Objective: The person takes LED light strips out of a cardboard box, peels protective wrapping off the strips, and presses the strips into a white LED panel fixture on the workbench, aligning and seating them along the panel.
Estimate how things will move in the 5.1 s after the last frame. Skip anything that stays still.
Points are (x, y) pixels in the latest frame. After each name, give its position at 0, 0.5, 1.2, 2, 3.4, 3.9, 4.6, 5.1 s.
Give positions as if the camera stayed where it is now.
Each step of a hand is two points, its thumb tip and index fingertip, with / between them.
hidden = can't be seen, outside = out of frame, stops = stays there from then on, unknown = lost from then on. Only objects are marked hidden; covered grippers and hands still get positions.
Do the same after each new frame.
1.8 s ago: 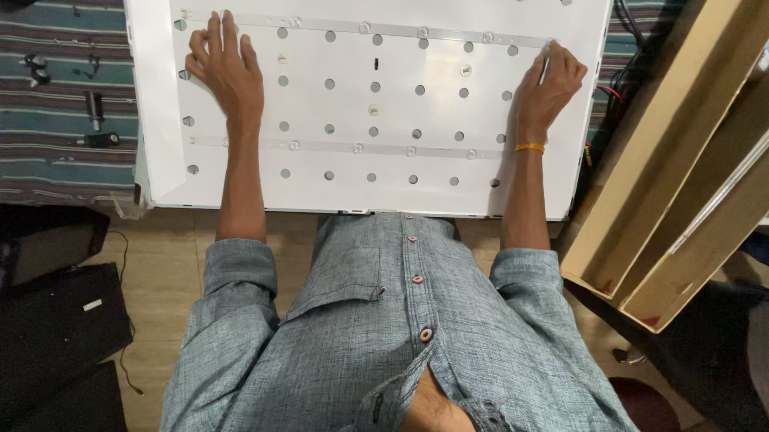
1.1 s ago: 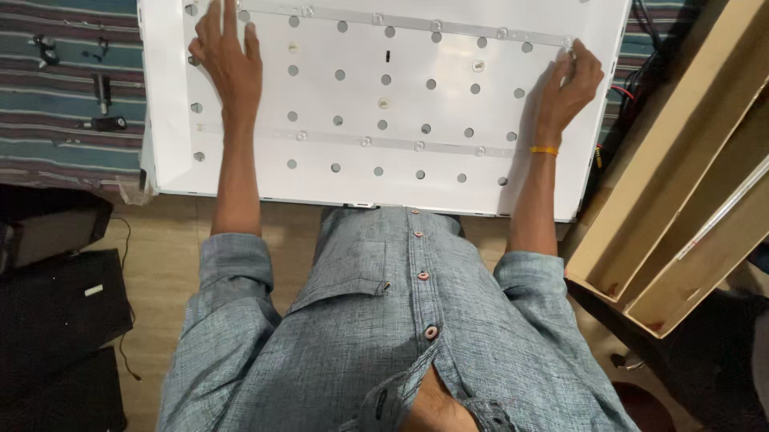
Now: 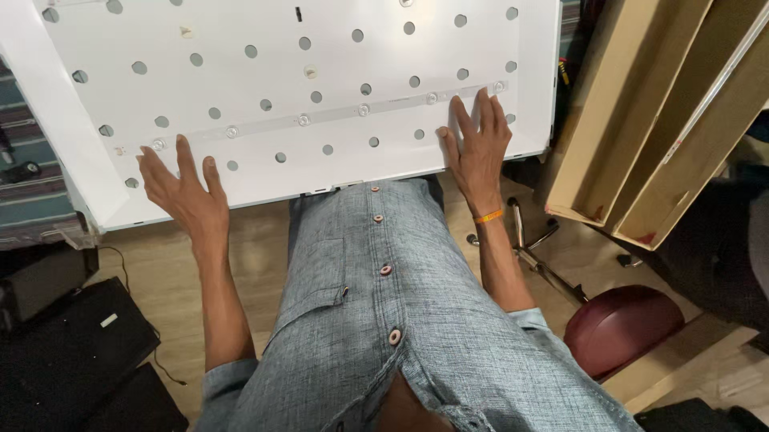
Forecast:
left hand: (208, 161)/(182, 139) (206, 160)/(179, 137) (203, 158)/(176, 137) (201, 157)/(174, 138) (218, 141)/(184, 118) (222, 138)/(187, 117) (218, 134)/(185, 116) (212, 138)/(178, 117)
right hand: (443, 130)/(457, 101) (443, 124)/(457, 96) (442, 123)/(458, 93) (443, 121)/(458, 92) (453, 107)/(464, 82) stops

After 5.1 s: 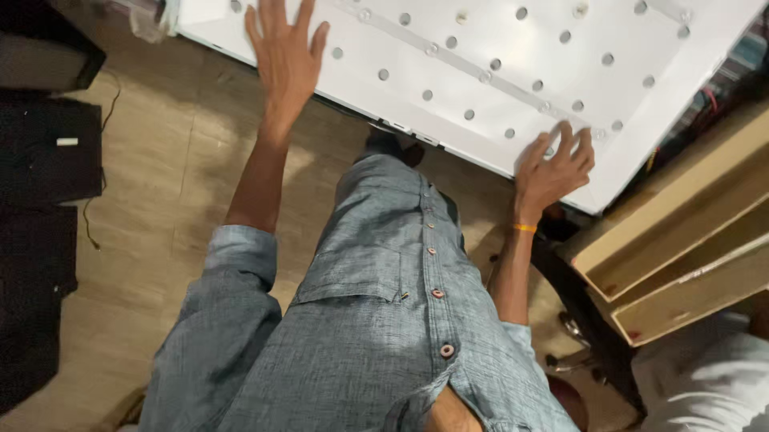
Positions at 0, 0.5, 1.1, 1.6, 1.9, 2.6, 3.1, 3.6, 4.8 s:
left hand: (327, 14)/outside (316, 31)/outside (305, 39)/outside (308, 32)/outside (315, 34)/outside (315, 31)/outside (315, 31)/outside (310, 27)/outside (301, 29)/outside
right hand: (545, 130)/(569, 116) (537, 129)/(561, 113) (534, 124)/(559, 108) (529, 130)/(554, 106) (530, 132)/(555, 106) (531, 124)/(560, 101) (528, 123)/(558, 100) (530, 124)/(557, 97) (517, 126)/(547, 102)

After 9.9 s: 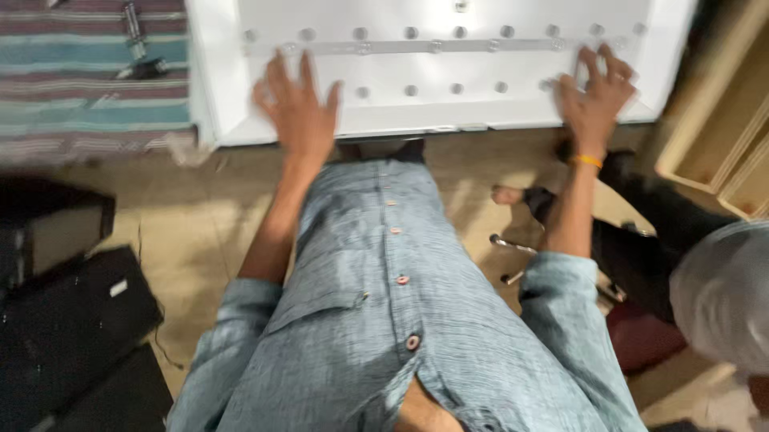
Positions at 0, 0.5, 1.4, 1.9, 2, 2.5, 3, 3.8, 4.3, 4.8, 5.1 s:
left hand: (342, 77)/(303, 40) (334, 82)/(298, 47) (381, 58)/(356, 24) unknown
right hand: (557, 65)/(579, 33) (550, 64)/(579, 31) (597, 32)/(623, 8) outside outside outside outside outside outside outside outside

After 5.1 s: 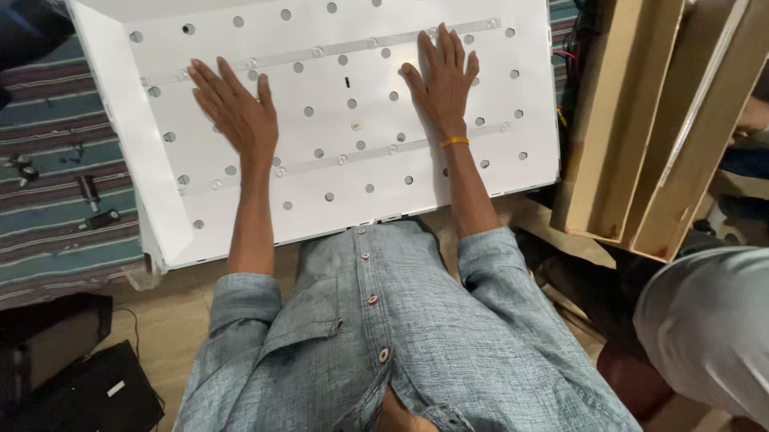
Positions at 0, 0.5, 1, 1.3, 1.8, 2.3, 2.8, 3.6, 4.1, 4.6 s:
left hand: (264, 65)/(213, 45) (266, 66)/(215, 48) (264, 68)/(214, 48) (261, 69)/(212, 49) (279, 169)/(283, 171) (280, 327)/(288, 325) (312, 316)/(325, 312) (309, 322)/(315, 322) (279, 330)/(287, 329) (291, 338)/(301, 337)
right hand: (390, 52)/(419, 12) (391, 55)/(416, 20) (394, 58)/(418, 23) (400, 63)/(421, 30) (367, 180)/(374, 147) (357, 199)/(354, 176) (384, 202)/(373, 202) (355, 219)/(351, 208) (325, 242)/(324, 229) (342, 231)/(340, 220)

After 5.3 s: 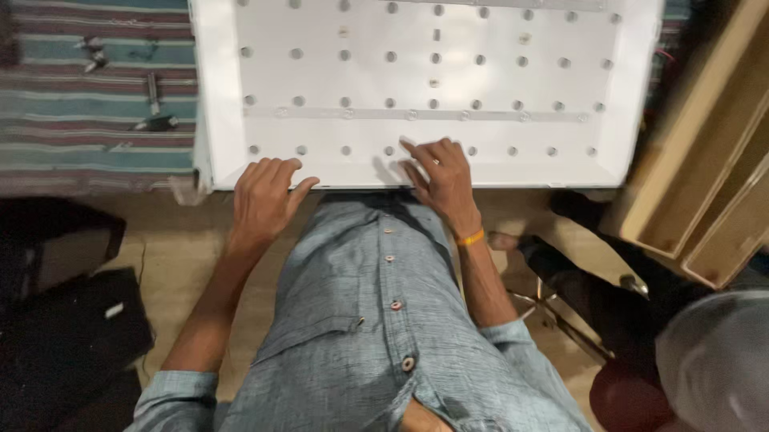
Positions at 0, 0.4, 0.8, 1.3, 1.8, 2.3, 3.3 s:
left hand: (313, 186)/(298, 177) (375, 189)/(366, 180) (256, 164)/(254, 156) (100, 127)/(101, 119) (109, 121)/(111, 116) (112, 124)/(114, 118) (121, 106)/(124, 109)
right hand: (405, 162)/(412, 139) (515, 133)/(570, 129) (409, 174)/(423, 164) (403, 171)/(416, 160) (404, 170)/(415, 160) (406, 171)/(414, 161) (431, 160)/(434, 150)

